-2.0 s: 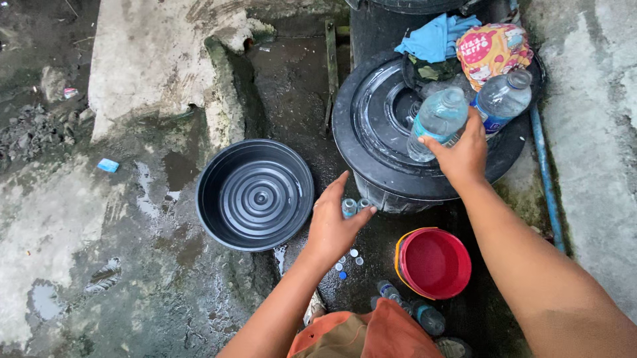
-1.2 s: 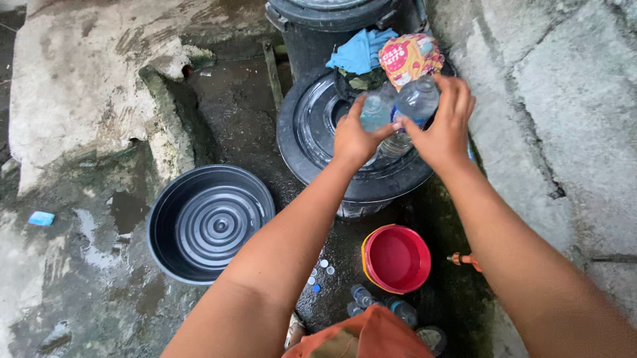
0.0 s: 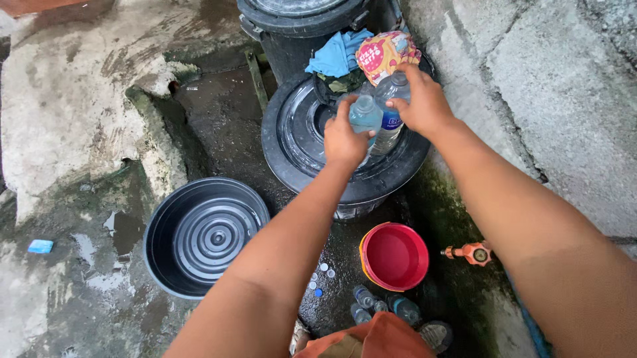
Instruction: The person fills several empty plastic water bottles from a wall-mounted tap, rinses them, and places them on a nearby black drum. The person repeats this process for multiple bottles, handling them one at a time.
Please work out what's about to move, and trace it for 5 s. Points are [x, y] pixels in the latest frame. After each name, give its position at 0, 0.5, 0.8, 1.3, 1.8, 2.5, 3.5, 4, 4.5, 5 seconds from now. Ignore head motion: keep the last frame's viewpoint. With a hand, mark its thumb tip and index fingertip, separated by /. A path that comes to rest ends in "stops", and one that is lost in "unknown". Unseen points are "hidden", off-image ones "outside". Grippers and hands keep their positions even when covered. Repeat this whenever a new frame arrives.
large clear bottle with turquoise label: [365, 121] [364, 120] [354, 121] [343, 134] [353, 129] [365, 125] [357, 131] [359, 131] [360, 136] [372, 138]
left hand: [374, 135]/[355, 98] [377, 136]/[344, 99] [371, 138]/[338, 101] [363, 138]/[324, 104] [365, 141]/[348, 97] [378, 140]/[363, 98] [373, 143]/[339, 97] [373, 134]/[337, 105] [356, 139]/[338, 107] [376, 144]/[355, 102]
right hand: [389, 103]/[401, 66] [389, 109]/[398, 70] [389, 110]/[401, 65] [396, 112]/[418, 68] [388, 107]/[402, 72] [393, 86]/[400, 68] [390, 98]/[402, 58] [396, 100]/[418, 60] [415, 137]/[444, 110] [405, 179]/[428, 155]

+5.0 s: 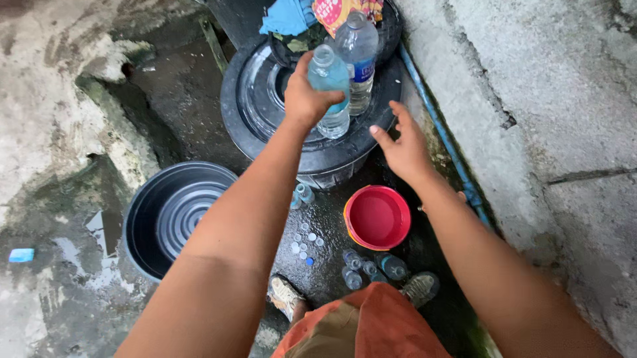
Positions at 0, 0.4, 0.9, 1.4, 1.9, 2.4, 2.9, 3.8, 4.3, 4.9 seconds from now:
large clear bottle with turquoise label: [329, 87] [323, 84] [311, 89] [315, 103] stops
small clear bottle with turquoise label: [305, 193] [305, 193] [305, 193] [305, 193] [305, 193] [305, 193] [288, 211] [305, 218] [363, 229] [367, 235]
orange tap handle: [453, 204] [453, 204] [453, 204] [453, 204] [453, 204] [453, 204] hidden hidden [414, 231] [428, 225]
left hand: [340, 98]/[311, 56] [349, 98]/[297, 73] [332, 118]/[293, 86] [334, 128]/[285, 94] [290, 186]/[265, 180] [271, 230]/[253, 220] [275, 234]/[260, 225] [317, 242]/[302, 213] [371, 244]/[362, 217] [377, 248]/[367, 221]
right hand: [373, 130]/[393, 102] [369, 148]/[389, 120] [369, 156]/[387, 130] [367, 156]/[384, 130] [320, 196]/[329, 174] [293, 222]/[297, 206] [288, 217]/[287, 199] [315, 222]/[317, 217] [398, 234]/[411, 226] [436, 243]/[438, 227]

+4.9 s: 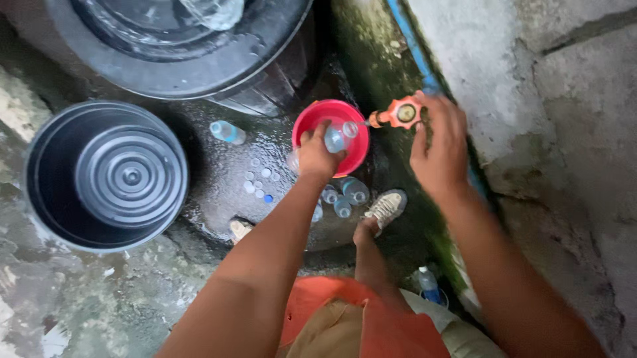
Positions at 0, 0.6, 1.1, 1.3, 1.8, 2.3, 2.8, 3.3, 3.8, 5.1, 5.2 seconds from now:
small clear bottle with turquoise label: [330, 140] [332, 139] [324, 132] [334, 132] [359, 140] [328, 138] [337, 142] [323, 137] [320, 138] [325, 127] [338, 128]
left hand: [346, 156]/[328, 120] [346, 147]/[332, 116] [328, 133]/[300, 127] [330, 121]/[340, 126] [344, 114]/[323, 110] [310, 128]/[324, 128] [322, 138]/[335, 141] [303, 133]/[305, 138] [317, 128]/[302, 131] [323, 108]/[337, 114] [325, 115]/[340, 117]
right hand: [425, 130]/[424, 101] [347, 135]/[354, 124] [338, 128]/[341, 128] [341, 133]/[346, 132] [376, 143]/[382, 147] [343, 133]/[346, 127] [345, 131]/[349, 132] [354, 110]/[352, 115] [361, 111]/[353, 113] [344, 137]/[350, 127] [345, 136]/[359, 117]

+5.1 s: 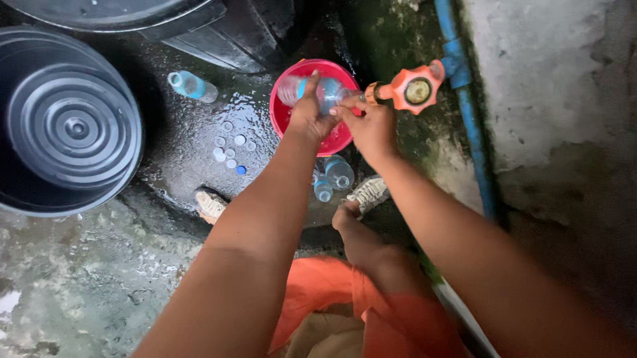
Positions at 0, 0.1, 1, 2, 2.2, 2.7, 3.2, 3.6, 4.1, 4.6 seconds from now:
small clear bottle with turquoise label: [318, 93] [335, 96] [335, 100] [335, 84] [334, 76] [322, 86] [333, 108] [338, 109] [335, 116] [334, 129]
left hand: [315, 70]/[333, 80] [317, 79]/[337, 85] [336, 129]/[312, 86] [322, 64]/[328, 76] [348, 77]/[343, 75] [320, 73]/[330, 75] [336, 138]/[322, 101] [327, 149]/[297, 104] [339, 146]/[301, 113] [334, 161]/[308, 143]
right hand: [335, 115]/[346, 101] [336, 114]/[358, 90] [334, 94]/[342, 87] [355, 122]/[360, 100] [359, 95]/[354, 91] [346, 91]/[345, 66] [349, 99]/[352, 91] [343, 115]/[365, 92] [354, 96]/[350, 107] [346, 104]/[344, 134]

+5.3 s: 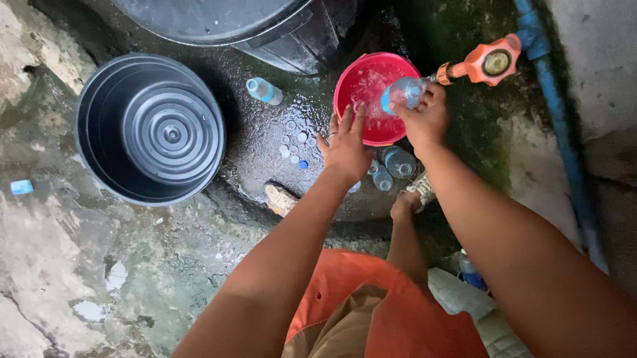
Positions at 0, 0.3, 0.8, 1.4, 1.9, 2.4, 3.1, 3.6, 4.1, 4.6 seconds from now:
small clear bottle with turquoise label: [402, 95] [402, 96] [397, 93] [397, 93] [397, 93] [395, 93] [390, 97] stops
left hand: [370, 157]/[360, 107] [373, 153]/[365, 100] [368, 152]/[361, 101] [374, 156]/[364, 99] [375, 155]/[364, 100] [380, 150]/[362, 99] [379, 151]/[370, 95] [377, 152]/[377, 99] stops
right hand: [393, 106]/[420, 83] [394, 105]/[422, 82] [392, 103]/[417, 80] [391, 105]/[418, 81] [390, 104]/[416, 80] [390, 106]/[414, 81] [385, 111]/[404, 83] stops

